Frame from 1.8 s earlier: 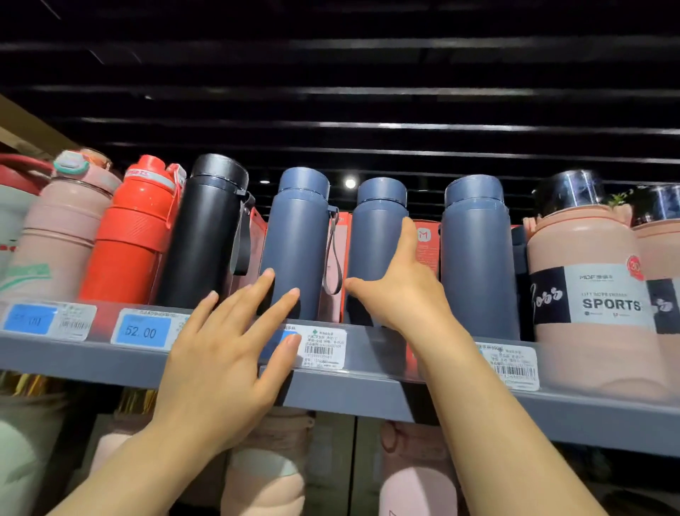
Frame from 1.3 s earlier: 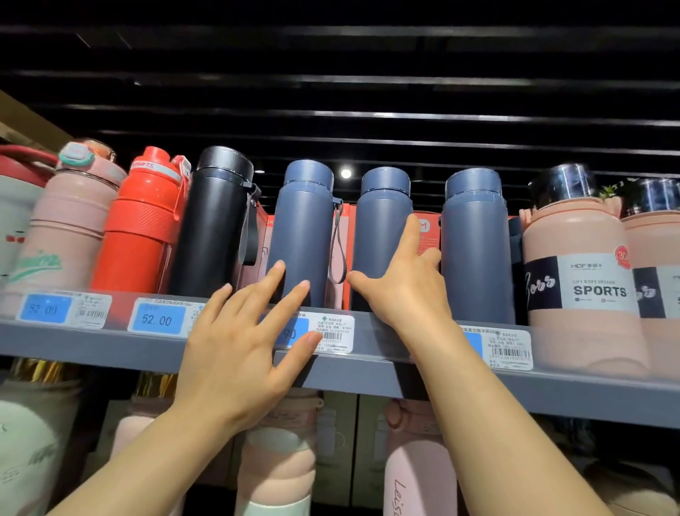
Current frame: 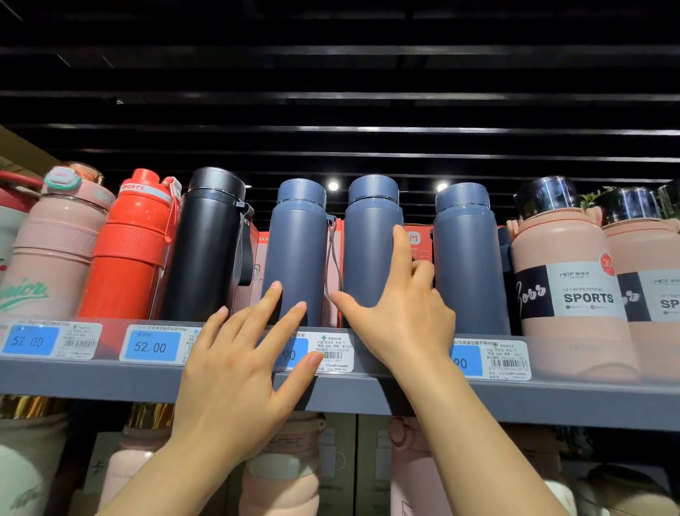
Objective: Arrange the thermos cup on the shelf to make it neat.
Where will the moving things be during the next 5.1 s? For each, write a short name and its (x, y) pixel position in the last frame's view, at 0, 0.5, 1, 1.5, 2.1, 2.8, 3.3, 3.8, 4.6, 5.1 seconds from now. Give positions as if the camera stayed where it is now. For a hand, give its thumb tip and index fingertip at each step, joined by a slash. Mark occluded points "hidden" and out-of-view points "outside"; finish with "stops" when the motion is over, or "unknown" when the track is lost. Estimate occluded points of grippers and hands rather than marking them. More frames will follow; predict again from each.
left hand: (310, 343)/(294, 318) (308, 349)/(294, 316) (307, 351)/(294, 316) (305, 350)/(292, 317) (302, 342)/(292, 312) (300, 345)/(291, 308) stops
right hand: (337, 288)/(401, 222) (334, 292)/(398, 228) (341, 294)/(393, 229) (335, 296)/(394, 227) (460, 286)/(508, 229) (440, 292)/(503, 230) (435, 293)/(500, 233) (437, 294)/(501, 233) (423, 302)/(503, 237) (439, 304)/(501, 245)

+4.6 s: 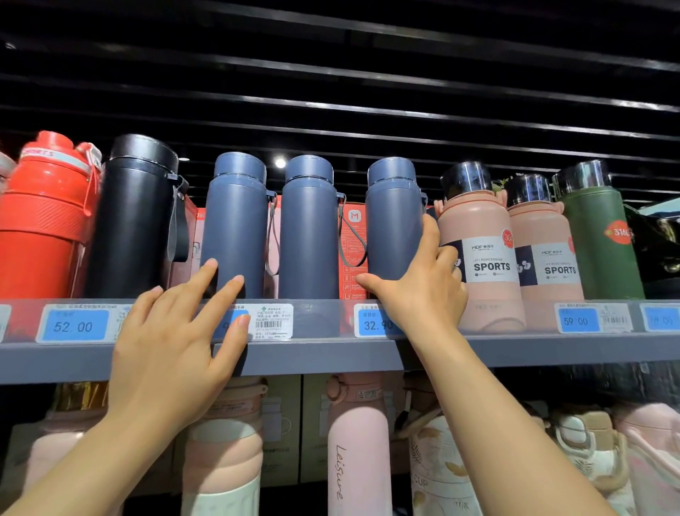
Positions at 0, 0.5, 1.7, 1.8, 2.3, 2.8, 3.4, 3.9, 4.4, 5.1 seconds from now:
pink SPORTS thermos: (480, 251) (480, 251) (490, 253) (493, 252) (503, 253) (517, 261) hidden hidden hidden hidden
left hand: (237, 314)/(229, 281) (237, 316)/(227, 281) (452, 319)/(428, 286) (452, 320)/(428, 287) (454, 343)/(435, 296) (336, 457)/(328, 395) outside outside outside outside
right hand: (358, 274)/(427, 215) (372, 275)/(425, 222) (478, 266)/(513, 211) (479, 266)/(513, 214) (480, 270)/(516, 217) (446, 382)/(455, 323) outside outside outside outside

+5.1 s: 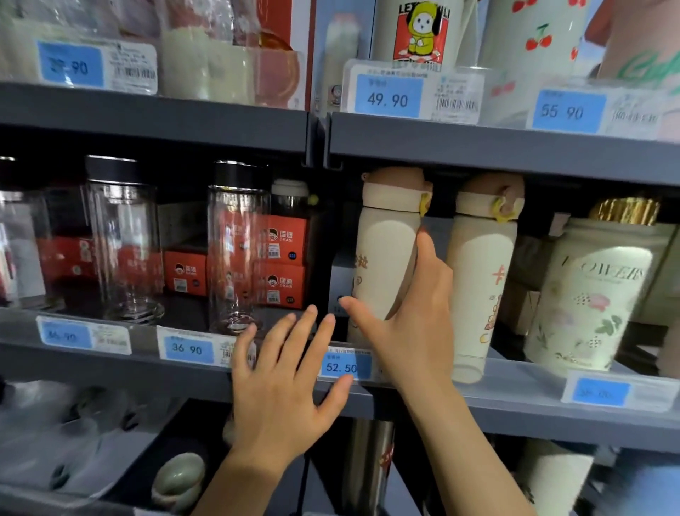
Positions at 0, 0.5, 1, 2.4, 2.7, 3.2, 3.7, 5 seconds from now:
right hand: (342, 300)/(418, 228) (344, 302)/(419, 224) (357, 296)/(420, 224) (461, 310)/(544, 247) (448, 304)/(513, 254) (438, 308)/(521, 265) (448, 323)/(512, 269) (565, 339)/(632, 305)

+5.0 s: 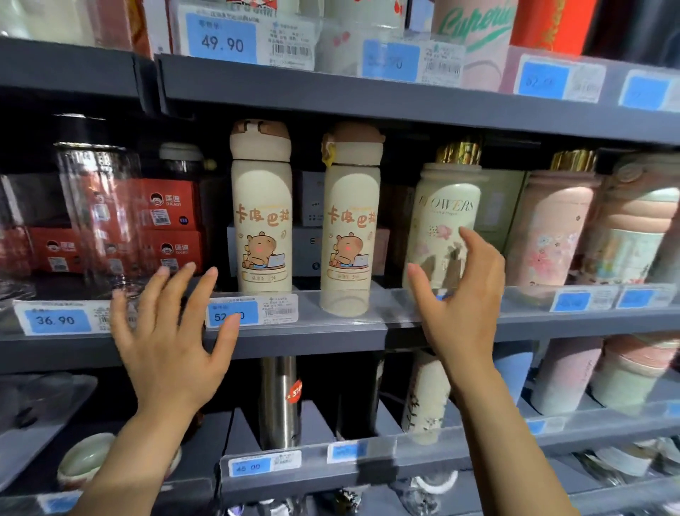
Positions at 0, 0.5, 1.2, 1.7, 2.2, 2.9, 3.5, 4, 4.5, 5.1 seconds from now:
left hand: (226, 304)/(201, 267) (419, 299)/(396, 265) (413, 300)/(395, 270) (410, 301)/(395, 272) (413, 302)/(394, 272) (493, 305)/(491, 267) stops
right hand: (415, 264)/(461, 231) (422, 248)/(486, 178) (446, 249)/(478, 185) (445, 261)/(493, 190) (471, 265)/(508, 202) (529, 258)/(590, 205) (544, 260)/(577, 206) (550, 255)/(613, 215) (538, 264)/(595, 209) (522, 259)/(587, 202)

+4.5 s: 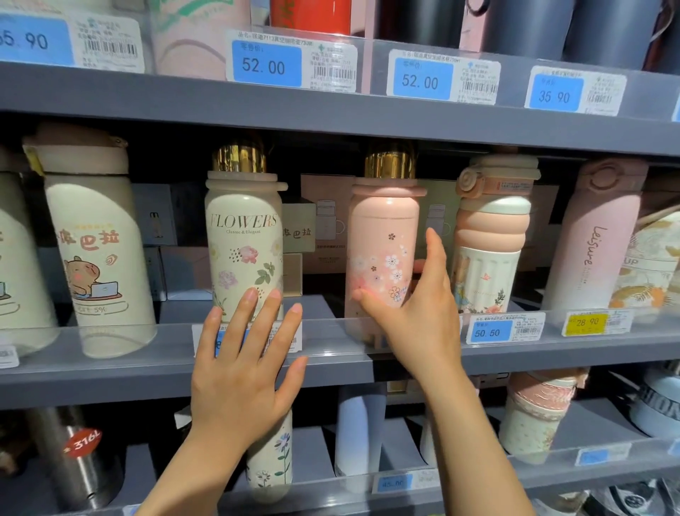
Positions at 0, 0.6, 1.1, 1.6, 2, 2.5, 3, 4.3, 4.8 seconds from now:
left hand: (296, 342)/(289, 298) (296, 343)/(289, 297) (296, 343)/(290, 297) (297, 343)/(290, 298) (371, 361)/(355, 308) (477, 331)/(435, 286) (479, 332)/(436, 295) (473, 334)/(435, 303) (470, 334)/(430, 303)
right hand: (356, 291)/(427, 224) (346, 284)/(413, 215) (354, 285)/(413, 211) (345, 283)/(407, 217) (475, 296)/(532, 257) (497, 286)/(539, 227) (476, 274)/(531, 203) (474, 282)/(537, 209) (465, 283)/(537, 211)

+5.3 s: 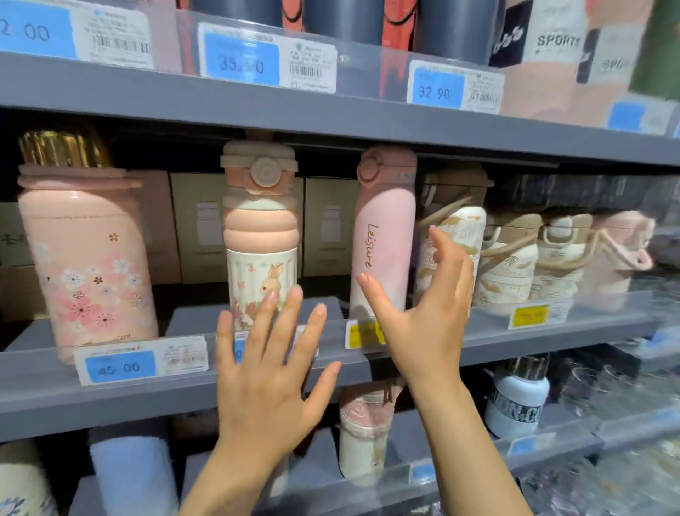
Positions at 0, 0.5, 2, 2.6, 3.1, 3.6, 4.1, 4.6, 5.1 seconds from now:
pink Leisure thermos: (381, 236) (378, 232) (372, 234) (368, 234) stops
leaf-patterned thermos with brown lid and handle: (452, 232) (452, 232) (452, 232) (452, 232) (453, 247) (441, 246) (437, 245) (434, 241) (440, 245)
left hand: (328, 350)/(311, 299) (337, 344)/(320, 300) (337, 345)/(318, 303) (336, 346)/(317, 305) (382, 338)/(368, 292) (381, 334)/(367, 291) (380, 334)/(366, 294) (378, 336)/(366, 296) (378, 337)/(366, 299)
right hand: (369, 269)/(431, 229) (357, 283)/(418, 212) (345, 286)/(406, 206) (346, 287)/(396, 212) (431, 261)/(496, 212) (428, 268)/(486, 202) (412, 261)/(471, 186) (405, 252)/(466, 188) (421, 261)/(480, 188)

